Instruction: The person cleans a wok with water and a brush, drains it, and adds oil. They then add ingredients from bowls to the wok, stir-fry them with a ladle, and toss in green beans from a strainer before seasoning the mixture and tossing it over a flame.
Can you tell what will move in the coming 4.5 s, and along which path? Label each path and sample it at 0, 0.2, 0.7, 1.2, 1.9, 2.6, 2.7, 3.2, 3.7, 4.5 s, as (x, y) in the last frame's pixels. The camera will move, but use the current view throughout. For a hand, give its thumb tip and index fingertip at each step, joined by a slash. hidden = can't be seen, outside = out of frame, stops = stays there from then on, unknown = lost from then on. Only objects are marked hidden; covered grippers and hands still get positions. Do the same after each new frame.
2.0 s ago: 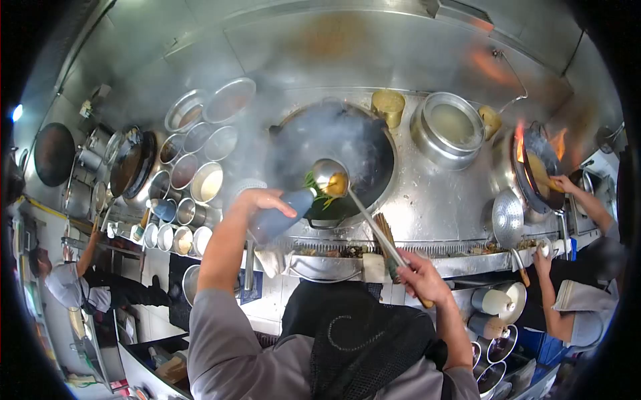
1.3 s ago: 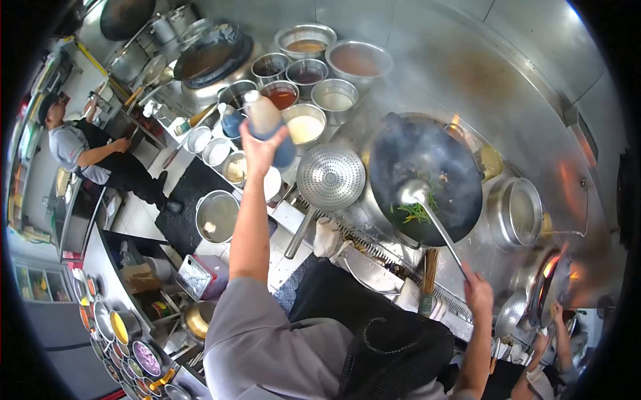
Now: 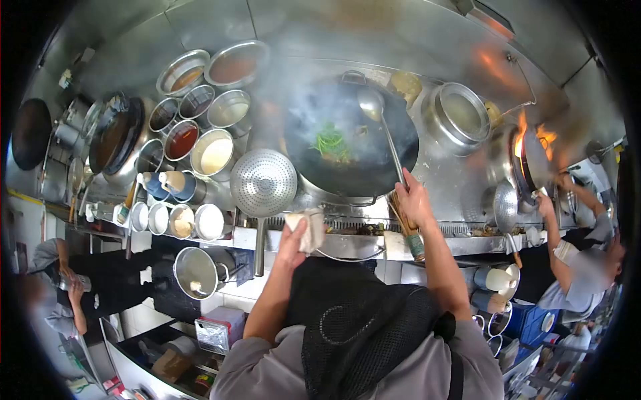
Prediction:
long-handled steel ladle: (391, 146) (370, 163) (455, 180) (426, 178) (422, 234) (404, 191) (414, 219) (418, 215) (414, 200) (405, 169)
black wok: (352, 138) (352, 138) (352, 137) (355, 139) (360, 191) (358, 170) (359, 178) (361, 175) (358, 161) (351, 146)
folded white cloth: (307, 229) (334, 216) (351, 205) (353, 204) (367, 264) (360, 258) (362, 263) (364, 238) (362, 218) (348, 204)
left hand: (303, 218)/(308, 210) (317, 198)/(337, 199) (355, 190)/(356, 190) (360, 186)/(360, 186) (371, 255)/(370, 249) (365, 244)/(364, 240) (367, 241)/(366, 238) (366, 226)/(368, 223) (368, 202)/(369, 202) (352, 195)/(351, 192)
right hand: (397, 184)/(404, 168) (402, 198)/(395, 177) (509, 214)/(489, 190) (443, 224)/(446, 203) (484, 259)/(471, 238) (443, 234)/(438, 212) (465, 252)/(454, 229) (475, 243)/(460, 222) (460, 233)/(446, 211) (450, 235)/(446, 210)

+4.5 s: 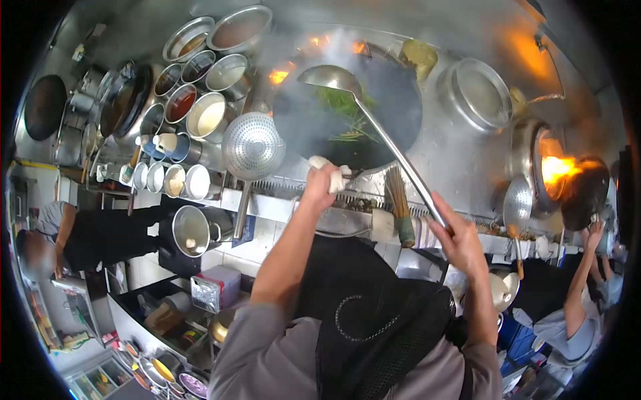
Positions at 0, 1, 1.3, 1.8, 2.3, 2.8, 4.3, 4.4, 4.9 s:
long-handled steel ladle: (388, 141) (250, 36) (361, 98) (430, 234) (404, 209) (377, 173) (345, 218) (348, 221) (363, 211)
black wok: (348, 113) (336, 96) (335, 107) (346, 133) (346, 137) (347, 129) (334, 158) (344, 139) (335, 133)
folded white cloth: (332, 174) (336, 170) (334, 180) (345, 208) (340, 197) (342, 197) (310, 226) (323, 196) (315, 195)
left hand: (336, 165)/(336, 162) (346, 161)/(343, 157) (340, 166)/(339, 156) (349, 186)/(357, 185) (341, 182)/(347, 183) (345, 182)/(347, 183) (315, 209)/(318, 204) (325, 189)/(329, 185) (319, 180)/(322, 182)
right hand: (433, 227)/(433, 197) (273, 46)/(267, 33) (397, 151)/(396, 122) (470, 275)/(463, 244) (448, 253)/(440, 221) (417, 222)/(412, 194) (369, 232)/(365, 244) (370, 234)/(367, 248) (380, 245)/(380, 241)

